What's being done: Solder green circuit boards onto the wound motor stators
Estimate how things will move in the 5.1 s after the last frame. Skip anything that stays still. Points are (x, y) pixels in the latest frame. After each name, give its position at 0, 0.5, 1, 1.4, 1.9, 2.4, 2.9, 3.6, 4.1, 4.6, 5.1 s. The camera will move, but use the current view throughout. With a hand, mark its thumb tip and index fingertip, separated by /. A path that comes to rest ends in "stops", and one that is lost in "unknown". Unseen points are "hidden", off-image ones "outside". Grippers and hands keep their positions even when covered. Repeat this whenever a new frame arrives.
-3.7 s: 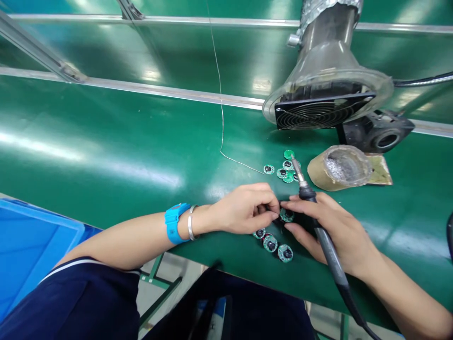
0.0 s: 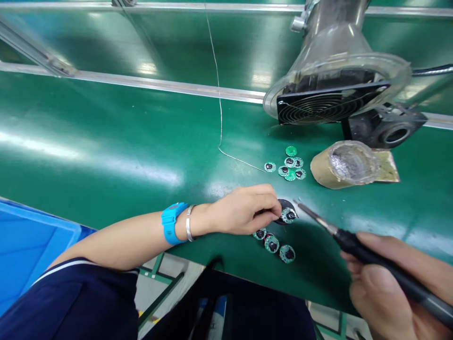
soldering iron: hidden (326, 227) (327, 228) (323, 227) (320, 236) (353, 242) (366, 257) (363, 255) (368, 255) (391, 242) (330, 235)
left hand: (273, 214)/(277, 220) (275, 220)/(279, 221) (272, 211)/(274, 217) (278, 219)/(280, 220) (285, 223)/(279, 220) (273, 221)/(275, 222) (274, 221)/(273, 223) (273, 221)/(273, 224) (275, 221)/(273, 223) (282, 225)/(282, 208) (281, 219)/(292, 213)

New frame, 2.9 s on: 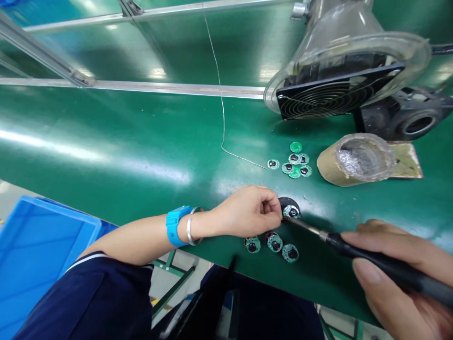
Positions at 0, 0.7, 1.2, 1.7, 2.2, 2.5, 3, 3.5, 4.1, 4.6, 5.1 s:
soldering iron: (372, 260) (368, 258) (376, 258) (402, 245) (334, 236) (328, 236) (332, 232) (332, 231) (331, 234) (328, 251) (371, 255)
left hand: (276, 219)/(276, 222) (276, 220)/(276, 222) (277, 220)/(275, 222) (285, 224)/(285, 206) (284, 218)/(295, 212) (280, 219)/(282, 210) (285, 222)/(283, 219) (283, 223)/(285, 222) (283, 219)/(281, 221) (279, 219)/(279, 222) (274, 219)/(277, 222)
right hand: (359, 251)/(346, 242) (354, 250)/(342, 241) (370, 253)/(362, 239) (353, 219)/(359, 202) (296, 221)/(302, 207) (293, 222)/(298, 206) (295, 225)/(301, 202) (297, 223)/(300, 204) (300, 226)/(298, 209) (303, 231)/(292, 222) (337, 239)/(351, 211)

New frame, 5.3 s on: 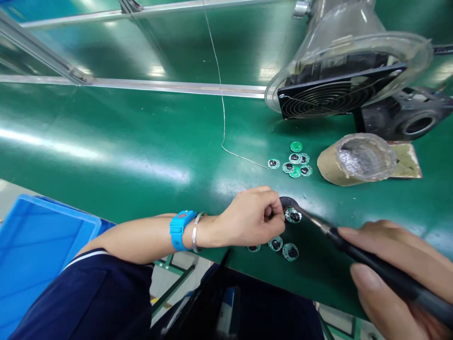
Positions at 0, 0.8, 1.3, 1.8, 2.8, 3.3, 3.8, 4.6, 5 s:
soldering iron: (372, 264) (328, 236) (349, 237) (373, 270) (374, 269) (377, 266) (379, 240) (331, 239) (330, 239)
left hand: (275, 218)/(277, 221) (282, 218)/(282, 219) (278, 219)/(279, 221) (277, 216)/(278, 220) (277, 216)/(278, 220) (277, 216)/(278, 220) (276, 216)/(277, 221) (282, 214)/(286, 212) (281, 210)/(286, 212)
right hand: (353, 260)/(336, 237) (296, 221)/(294, 209) (311, 220)/(306, 206) (361, 266)/(350, 254) (362, 264)/(351, 253) (369, 263)/(359, 251) (361, 245)/(361, 218) (299, 223)/(298, 207) (298, 223)/(298, 209)

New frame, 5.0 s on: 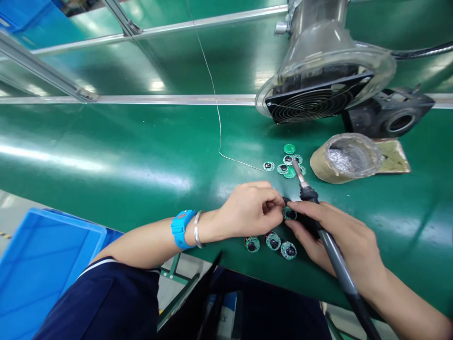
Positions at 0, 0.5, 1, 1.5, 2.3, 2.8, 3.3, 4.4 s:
soldering iron: (323, 234) (328, 246) (362, 266) (398, 306) (329, 247) (311, 230) (309, 220) (343, 270)
stator with green circuit board: (290, 213) (287, 214) (280, 215) (285, 220) (286, 215) (287, 214) (282, 213) (273, 226)
bunch of stators with green boards: (272, 245) (272, 245) (272, 245) (272, 245) (272, 245) (272, 245) (272, 245) (283, 249)
left hand: (277, 209)/(282, 211) (275, 244)/(277, 208) (279, 223)/(287, 211) (279, 230)/(289, 205) (279, 224)/(283, 203) (275, 214)/(279, 218) (281, 223)/(280, 221) (307, 274)/(290, 232)
right hand: (294, 221)/(292, 207) (295, 224)/(292, 206) (304, 221)/(303, 205) (303, 232)/(312, 215) (293, 220)/(298, 204) (293, 220)/(298, 204) (288, 219)/(282, 206) (298, 222)/(296, 205)

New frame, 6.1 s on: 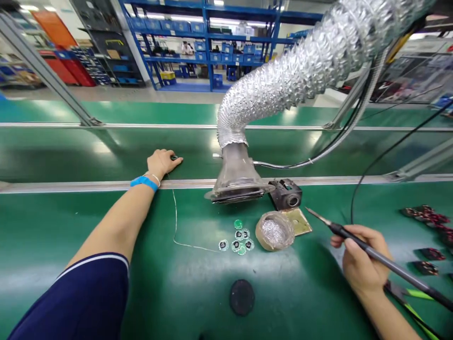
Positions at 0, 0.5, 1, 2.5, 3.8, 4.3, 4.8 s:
soldering iron: (372, 252) (314, 216) stops
bunch of stators with green boards: (172, 158) (95, 162) stops
bunch of red wound stators: (428, 217) (428, 217) (428, 217) (434, 249) (416, 186) (213, 223) (212, 215)
bunch of copper wound stators: (429, 262) (429, 262) (429, 262) outside hidden hidden (293, 298)
right hand: (342, 234)/(343, 227) (292, 203)/(294, 194) outside outside unknown

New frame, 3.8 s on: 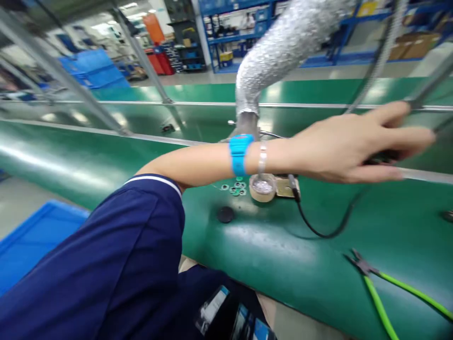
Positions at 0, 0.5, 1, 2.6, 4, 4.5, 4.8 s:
bunch of red wound stators: (386, 156) (220, 175) (222, 170) stops
bunch of copper wound stators: hidden hidden (237, 215) (208, 166) (208, 172) stops
small bunch of wound stators: outside outside outside outside (450, 223) (447, 234) (369, 218)
solder wire: (190, 155) (190, 155) (190, 155) (165, 167) hidden hidden hidden
left hand: (417, 169)/(395, 163) (215, 181)/(216, 176) (200, 186)/(204, 166) (166, 193)/(163, 194) unknown

